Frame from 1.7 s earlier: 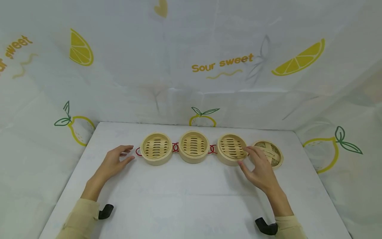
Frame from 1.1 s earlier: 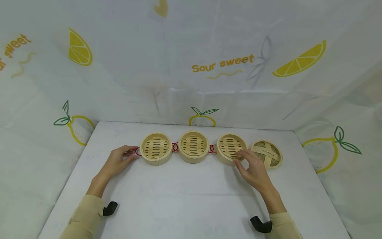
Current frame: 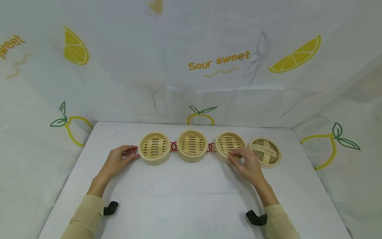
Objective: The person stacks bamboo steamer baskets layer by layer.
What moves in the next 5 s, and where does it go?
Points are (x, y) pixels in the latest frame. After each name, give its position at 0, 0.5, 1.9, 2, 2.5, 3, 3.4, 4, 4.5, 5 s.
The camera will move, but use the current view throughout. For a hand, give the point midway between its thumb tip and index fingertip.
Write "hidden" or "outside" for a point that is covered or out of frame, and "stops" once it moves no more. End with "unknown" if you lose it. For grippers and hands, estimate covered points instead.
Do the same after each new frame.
bamboo steamer basket with red handles: (230, 147) (230, 146) (235, 145) (236, 144) (235, 141) (223, 137) (209, 133) (184, 136) (173, 137) (162, 139)
right hand: (234, 157) (232, 158) (236, 156) (237, 155) (237, 152) (227, 149) (212, 146) (188, 148) (176, 151) (164, 152)

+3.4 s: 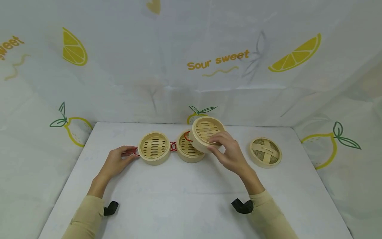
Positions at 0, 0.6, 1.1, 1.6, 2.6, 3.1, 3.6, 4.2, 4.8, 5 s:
bamboo steamer basket with red handles: (208, 133) (183, 136) (172, 137) (161, 139) (155, 140) stops
right hand: (212, 146) (187, 148) (176, 151) (164, 153) (155, 152) (152, 153) stops

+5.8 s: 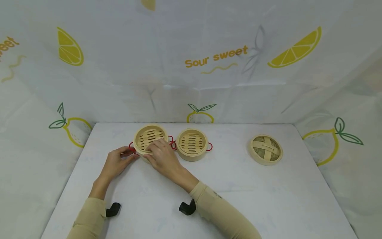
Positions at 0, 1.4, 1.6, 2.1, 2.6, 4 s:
right hand: (149, 154) (150, 150) (154, 150) (173, 142) (188, 140) (192, 153)

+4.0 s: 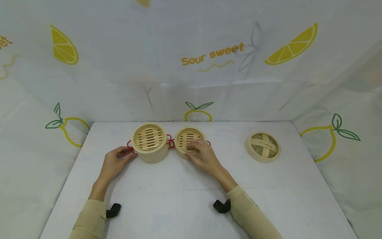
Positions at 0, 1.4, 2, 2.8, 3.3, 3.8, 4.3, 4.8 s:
bamboo steamer basket with red handles: (190, 142) (191, 142) (192, 140) (196, 132) (192, 126) (184, 124) (174, 126) (165, 126)
right hand: (190, 151) (190, 154) (192, 151) (196, 143) (192, 139) (183, 139) (174, 139) (166, 139)

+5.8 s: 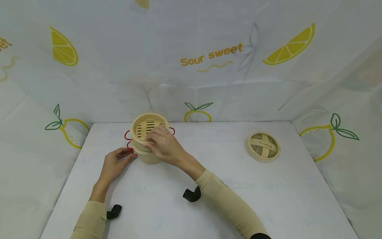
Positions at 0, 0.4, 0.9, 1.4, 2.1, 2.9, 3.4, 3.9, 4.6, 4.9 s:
right hand: (148, 143) (144, 145) (143, 146) (143, 146) (143, 146) (142, 145) (146, 143) (163, 141) (199, 135) (214, 134)

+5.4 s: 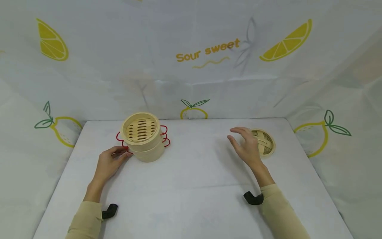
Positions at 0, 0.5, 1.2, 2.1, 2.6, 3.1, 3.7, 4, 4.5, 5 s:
woven bamboo steamer lid: (260, 143) (260, 143) (258, 143) (258, 143) (258, 143) (256, 143) (248, 139) (243, 135) (233, 129) (219, 122)
right hand: (234, 135) (258, 138) (267, 142) (269, 141) (269, 140) (268, 140) (259, 137) (253, 132) (243, 126) (230, 118)

